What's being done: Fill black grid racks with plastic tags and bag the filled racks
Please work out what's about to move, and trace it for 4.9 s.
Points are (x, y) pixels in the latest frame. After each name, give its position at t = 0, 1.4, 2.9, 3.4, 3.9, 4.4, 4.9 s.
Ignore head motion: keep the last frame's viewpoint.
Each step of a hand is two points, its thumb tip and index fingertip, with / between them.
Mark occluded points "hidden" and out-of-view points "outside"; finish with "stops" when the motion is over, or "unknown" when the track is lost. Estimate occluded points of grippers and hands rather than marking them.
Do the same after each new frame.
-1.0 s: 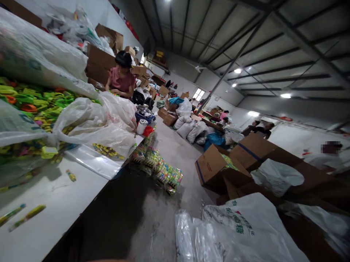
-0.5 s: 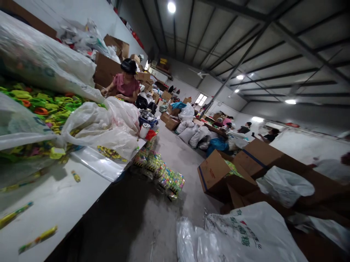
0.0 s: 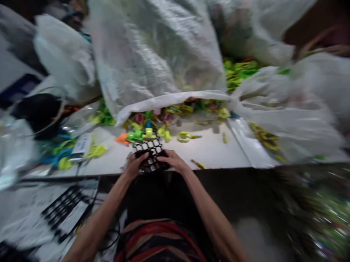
black grid rack with tags: (149, 154) (130, 153) (141, 155) (141, 155) (145, 161) (148, 166) (147, 165)
pink plastic tag: hidden (164, 118) (164, 118) (162, 126) (160, 136) (143, 131) (136, 134)
left hand: (148, 148)/(149, 148) (125, 153)/(122, 154) (122, 158)/(121, 163) unknown
right hand: (154, 158)/(154, 157) (143, 148)/(137, 160) (169, 127)/(168, 129) unknown

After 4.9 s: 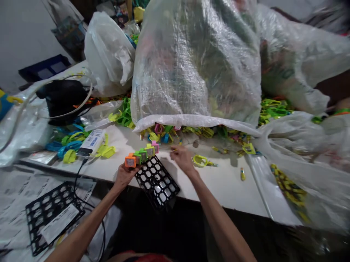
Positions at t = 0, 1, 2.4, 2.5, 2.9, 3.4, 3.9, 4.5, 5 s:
yellow tag with patterned strap: (201, 161) (166, 158) (156, 186) (159, 186) (165, 182) (169, 182) (165, 181) (172, 178) (174, 177)
small tag face plate: hidden hidden hidden hidden hidden hidden hidden (195, 161) (179, 177)
left hand: (144, 166)/(137, 164) (139, 168)/(138, 163) (165, 179)/(162, 172) (168, 178)/(165, 170) (173, 169)/(171, 168) (178, 169)/(175, 170) (172, 168)/(171, 169) (178, 165)/(177, 167) (179, 167)/(177, 168)
right hand: (174, 153)/(169, 151) (155, 170)/(158, 170) (215, 181)/(212, 180) (214, 167)/(213, 168) (198, 144)/(197, 143) (183, 132)/(183, 133) (185, 135)/(182, 133) (194, 158)/(193, 155) (183, 183)/(178, 181)

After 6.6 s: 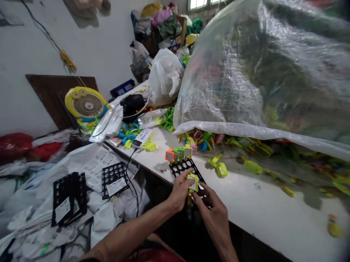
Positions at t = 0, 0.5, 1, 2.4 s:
yellow tag with patterned strap: (192, 183) (190, 179) hidden (165, 142)
yellow plastic tag: (215, 162) (215, 162) (215, 162) (186, 165)
left hand: (195, 180)/(194, 169) (196, 173)/(191, 161) unknown
right hand: (194, 192)/(197, 183) (194, 193)/(193, 193) (228, 161)/(224, 158) (174, 169)/(175, 170)

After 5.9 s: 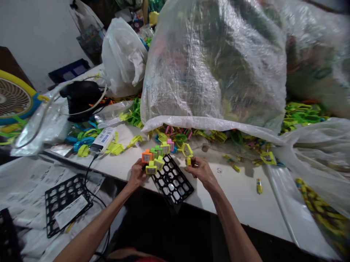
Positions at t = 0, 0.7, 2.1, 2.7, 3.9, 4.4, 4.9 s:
black grid rack with tags: (171, 180) (171, 186) (173, 183) (172, 183) (180, 189) stops
yellow plastic tag: (188, 152) (172, 159) hidden hidden hidden hidden hidden
blue plastic tag: hidden hidden (189, 154) (181, 155) (183, 167) stops
left hand: (146, 171)/(151, 165) (169, 165)/(171, 149) (168, 161)/(171, 152) (168, 161)/(171, 151) (174, 166)/(180, 157) (176, 165)/(181, 157) (173, 168)/(178, 159)
right hand: (185, 166)/(190, 165) (163, 166)/(163, 165) (175, 163)/(176, 162) (171, 162)/(172, 162) (208, 152)/(209, 145) (237, 179)/(232, 168) (223, 182)/(224, 179)

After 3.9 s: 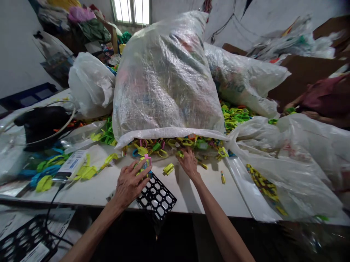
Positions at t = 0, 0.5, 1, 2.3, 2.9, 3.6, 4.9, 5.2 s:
yellow plastic tag: hidden (202, 169) (198, 172) (151, 171) (152, 160) stops
yellow plastic tag: hidden hidden hidden (167, 167) (173, 173) (174, 160) hidden hidden
yellow plastic tag: hidden hidden hidden (199, 156) (199, 156) (199, 156) (198, 159) (179, 169)
left hand: (147, 175)/(151, 166) (148, 175)/(152, 165) (146, 178)/(150, 168) (145, 179)/(150, 167) (147, 176)/(150, 164) (140, 177)/(144, 167) (144, 186)/(146, 182) (140, 184)/(146, 179)
right hand: (179, 157)/(179, 151) (203, 175)/(199, 167) (194, 181)/(195, 179) (152, 178)/(150, 177) (174, 170)/(171, 169) (179, 161)/(177, 162) (206, 163)/(205, 162) (177, 179)/(177, 179)

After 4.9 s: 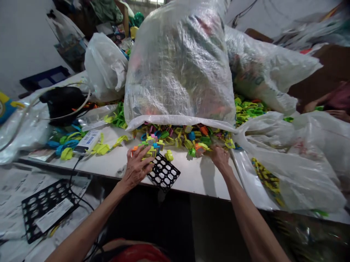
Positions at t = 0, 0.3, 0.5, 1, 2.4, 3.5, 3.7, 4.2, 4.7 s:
yellow plastic tag: (205, 147) (185, 152) (171, 159) (159, 160) (154, 159) (154, 159) (154, 159) hidden hidden
orange plastic tag: (199, 151) (199, 151) (199, 151) (199, 151) (182, 180) (171, 194) (168, 190) (172, 155) (158, 156)
left hand: (153, 162)/(154, 160) (150, 161)/(154, 158) (151, 158)/(152, 161) (152, 159)/(156, 153) (190, 177)/(185, 178) (184, 195)/(175, 198) (183, 182)/(172, 189) (159, 157)/(162, 150) (157, 158)/(161, 146)
right hand: (212, 151)/(211, 151) (182, 161)/(182, 162) (167, 169)/(166, 168) (153, 167)/(152, 166) (192, 173)/(190, 173) (179, 192)/(177, 191) (181, 184)/(174, 178) (167, 163)/(168, 162) (158, 161)/(157, 160)

